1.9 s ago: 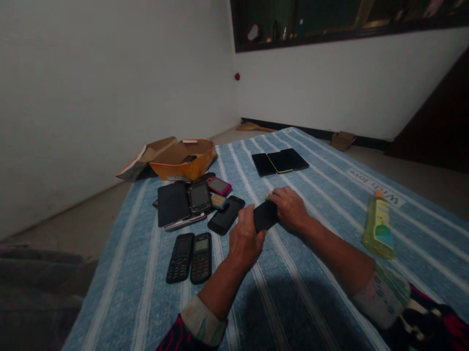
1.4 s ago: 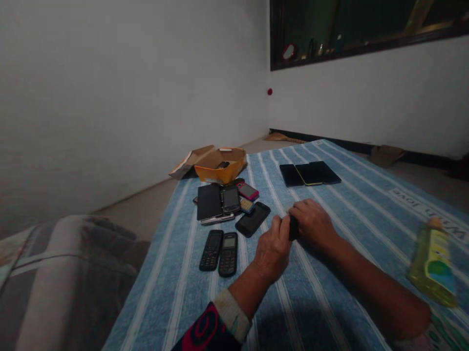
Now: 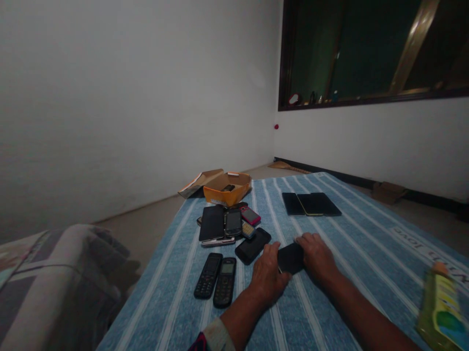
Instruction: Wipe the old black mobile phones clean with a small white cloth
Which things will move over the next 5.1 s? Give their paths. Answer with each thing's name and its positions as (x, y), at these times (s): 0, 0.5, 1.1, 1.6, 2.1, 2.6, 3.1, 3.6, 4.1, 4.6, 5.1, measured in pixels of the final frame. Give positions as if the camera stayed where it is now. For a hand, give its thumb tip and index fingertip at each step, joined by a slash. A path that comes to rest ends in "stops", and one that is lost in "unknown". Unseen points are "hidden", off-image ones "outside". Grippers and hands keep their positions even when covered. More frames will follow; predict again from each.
small white cloth: (296, 241) (296, 246) (301, 247) (289, 255) (290, 254) (290, 254) (289, 255) (285, 257) (286, 256) (286, 257) (292, 254)
left hand: (286, 276)/(279, 245) (286, 275)/(281, 250) (287, 275)/(283, 259) (288, 272)/(285, 264) (289, 274)/(285, 265) (289, 275)/(285, 265) (288, 276)/(285, 265) (286, 274)/(285, 265) (288, 274)/(285, 265) (287, 273)/(285, 264) (288, 274)/(285, 261)
right hand: (306, 248)/(295, 241) (302, 256)/(293, 253) (311, 260)/(298, 253) (300, 270)/(286, 260) (301, 270)/(288, 260) (301, 271)/(287, 260) (299, 271)/(287, 259) (296, 274)/(283, 263) (298, 271)/(285, 259) (296, 272)/(285, 264) (301, 266)/(289, 260)

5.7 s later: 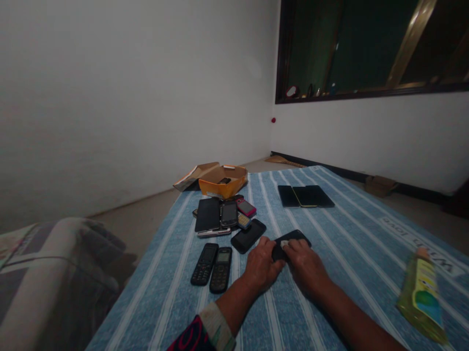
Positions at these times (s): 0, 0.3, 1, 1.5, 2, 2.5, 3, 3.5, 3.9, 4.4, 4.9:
small white cloth: (284, 244) (292, 238) (279, 243) stops

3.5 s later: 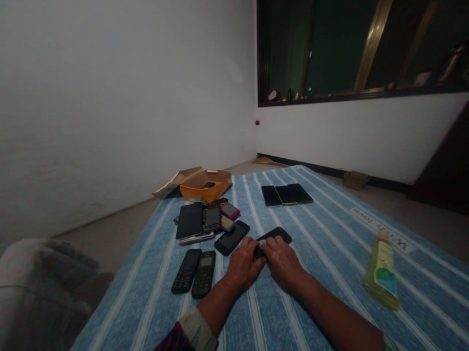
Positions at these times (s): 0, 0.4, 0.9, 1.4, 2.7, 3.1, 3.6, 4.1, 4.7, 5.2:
small white cloth: (262, 243) (262, 244) (262, 244) (263, 243) (265, 244) (277, 236) (275, 235) (276, 234) (272, 239) (273, 233)
right hand: (269, 254)/(262, 252) (269, 254)/(263, 253) (269, 254)/(263, 252) (269, 255)/(263, 252) (273, 255)/(265, 251) (282, 247)/(275, 243) (279, 245)/(272, 242) (281, 246)/(273, 243) (276, 250)/(271, 245) (278, 244)/(271, 238)

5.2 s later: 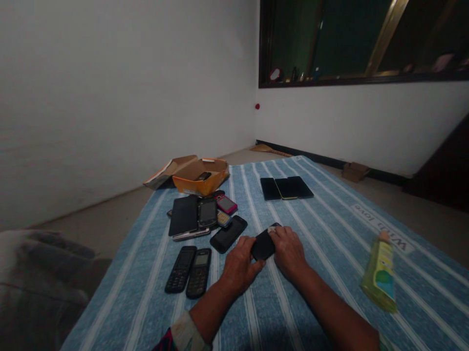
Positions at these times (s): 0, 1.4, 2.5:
black smartphone: (266, 242) (272, 239) (273, 234)
small white cloth: (271, 230) (287, 229) (289, 226)
left hand: (260, 262)/(260, 245) (276, 254)/(264, 240) (274, 242)/(271, 229)
right hand: (276, 241)/(269, 235) (294, 235)/(284, 228) (290, 235)/(277, 222)

